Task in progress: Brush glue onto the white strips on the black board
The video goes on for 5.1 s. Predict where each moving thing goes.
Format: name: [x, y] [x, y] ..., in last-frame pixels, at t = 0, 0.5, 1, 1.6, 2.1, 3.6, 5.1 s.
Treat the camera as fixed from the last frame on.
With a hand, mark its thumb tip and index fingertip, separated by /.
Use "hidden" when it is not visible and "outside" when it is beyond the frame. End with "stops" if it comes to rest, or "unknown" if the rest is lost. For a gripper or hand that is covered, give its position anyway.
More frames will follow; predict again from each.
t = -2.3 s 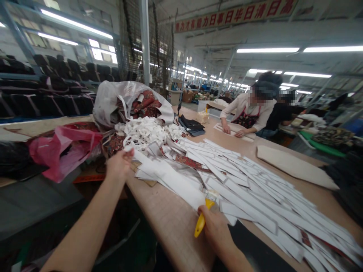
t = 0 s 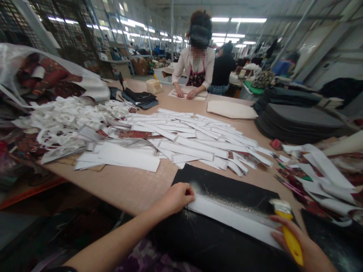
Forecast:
yellow-handled glue brush: [288, 229] [288, 229] [289, 228] [266, 224] [325, 251] outside [328, 260]
white strip: [235, 220] [230, 217] [225, 214] [226, 213] [227, 214] [225, 214] [221, 214]
left hand: [193, 199]/[192, 198] [192, 198]/[191, 201] [191, 197]/[189, 199] [192, 202]/[202, 197] [193, 217]/[207, 215] [253, 233]/[254, 236] [278, 229]/[275, 233]
right hand: [272, 231]/[271, 219] [274, 228]/[272, 217] [283, 229]/[277, 214] [264, 223]/[250, 204] [316, 239]/[306, 238] [356, 247]/[339, 242] [319, 256]/[316, 238]

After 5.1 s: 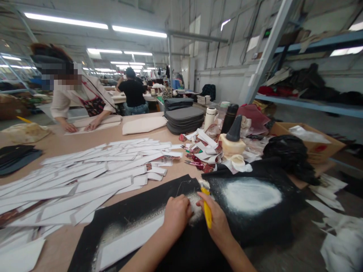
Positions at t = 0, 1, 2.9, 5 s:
yellow-handled glue brush: [206, 204] [194, 202] hidden [173, 206]
white strip: [139, 239] [145, 232] outside outside
red patterned fabric strip with grey backing: [137, 233] [146, 231] outside outside
left hand: [188, 206]/[189, 209] [163, 194]/[164, 198] [35, 263]/[51, 250] outside
right hand: [204, 205]/[199, 195] [193, 206]/[186, 201] unknown

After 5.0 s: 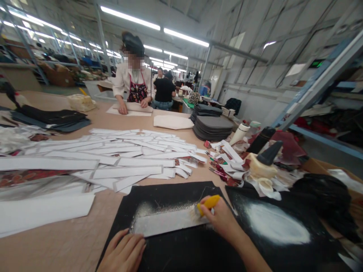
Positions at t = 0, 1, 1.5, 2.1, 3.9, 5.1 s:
yellow-handled glue brush: [206, 206] [153, 201] [76, 194] [79, 196] [82, 215] [218, 205]
white strip: [45, 212] [45, 212] [45, 212] [45, 212] hidden [187, 219]
left hand: [137, 248]/[148, 244] [81, 220]/[84, 214] [79, 218]/[87, 214] [86, 217]/[91, 212] unknown
right hand: [206, 202]/[205, 203] [150, 211]/[145, 201] [65, 199]/[65, 196] [74, 195]/[80, 197] [85, 217]/[76, 221] [210, 210]/[209, 204]

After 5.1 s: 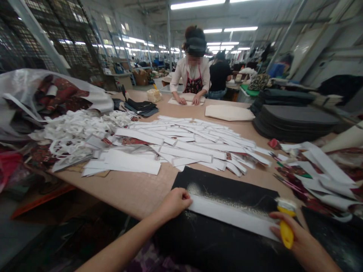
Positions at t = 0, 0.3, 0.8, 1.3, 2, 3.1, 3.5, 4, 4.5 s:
yellow-handled glue brush: [286, 223] [287, 224] [290, 226] [277, 223] [319, 245] [334, 237] [340, 233] [358, 258] [296, 236]
white strip: [234, 217] [233, 217] [225, 214] [224, 213] [227, 213] [229, 215] [226, 215] [218, 212] [221, 214]
left hand: [190, 201]/[189, 202] [190, 201]/[189, 203] [189, 199]/[185, 203] [193, 201]/[196, 197] [203, 220]/[208, 215] [219, 231]/[220, 222] [231, 219]/[230, 225] [280, 227]/[280, 232] [268, 212]/[266, 214]
right hand: [272, 224]/[270, 216] [271, 224]/[269, 217] [283, 230]/[275, 217] [272, 227]/[258, 210] [309, 236]/[302, 236] unknown

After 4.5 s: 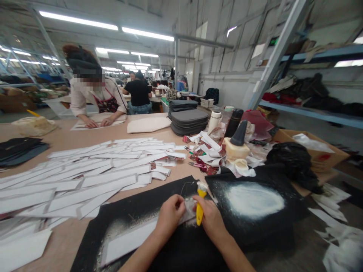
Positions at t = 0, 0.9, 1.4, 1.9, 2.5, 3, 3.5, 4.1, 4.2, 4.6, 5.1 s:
yellow-handled glue brush: [200, 204] [186, 205] [176, 210] [162, 216] [106, 239] [188, 200] [76, 220] [46, 249] [47, 250] outside [166, 201]
white strip: [145, 236] [70, 207] [91, 147] hidden hidden hidden hidden hidden hidden hidden hidden
white strip: [23, 251] [23, 251] [23, 251] [23, 251] [23, 251] [23, 251] [23, 251] hidden hidden hidden [86, 233]
red patterned fabric strip with grey backing: [143, 231] [77, 205] [92, 147] hidden hidden hidden hidden hidden hidden hidden hidden
left hand: [181, 200]/[181, 203] [57, 184]/[59, 190] [91, 153]/[96, 150] [115, 231]/[119, 231] outside/[114, 266] outside/[109, 270] [32, 261]/[35, 257] unknown
right hand: [200, 204]/[193, 198] [179, 214]/[179, 204] unknown

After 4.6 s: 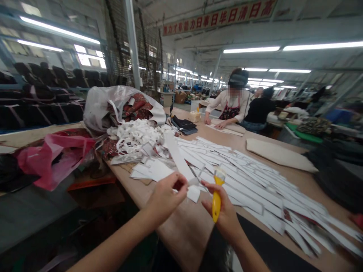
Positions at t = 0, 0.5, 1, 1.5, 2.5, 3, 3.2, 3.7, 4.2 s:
yellow-handled glue brush: [217, 195] outside outside outside outside outside hidden outside outside
white strip: [179, 159] [295, 264] outside outside outside outside outside outside outside
left hand: [184, 183]/[185, 182] [259, 220]/[249, 219] [240, 261]/[238, 261] [237, 258]/[236, 263] outside unknown
right hand: [203, 199]/[205, 189] outside outside outside outside outside unknown

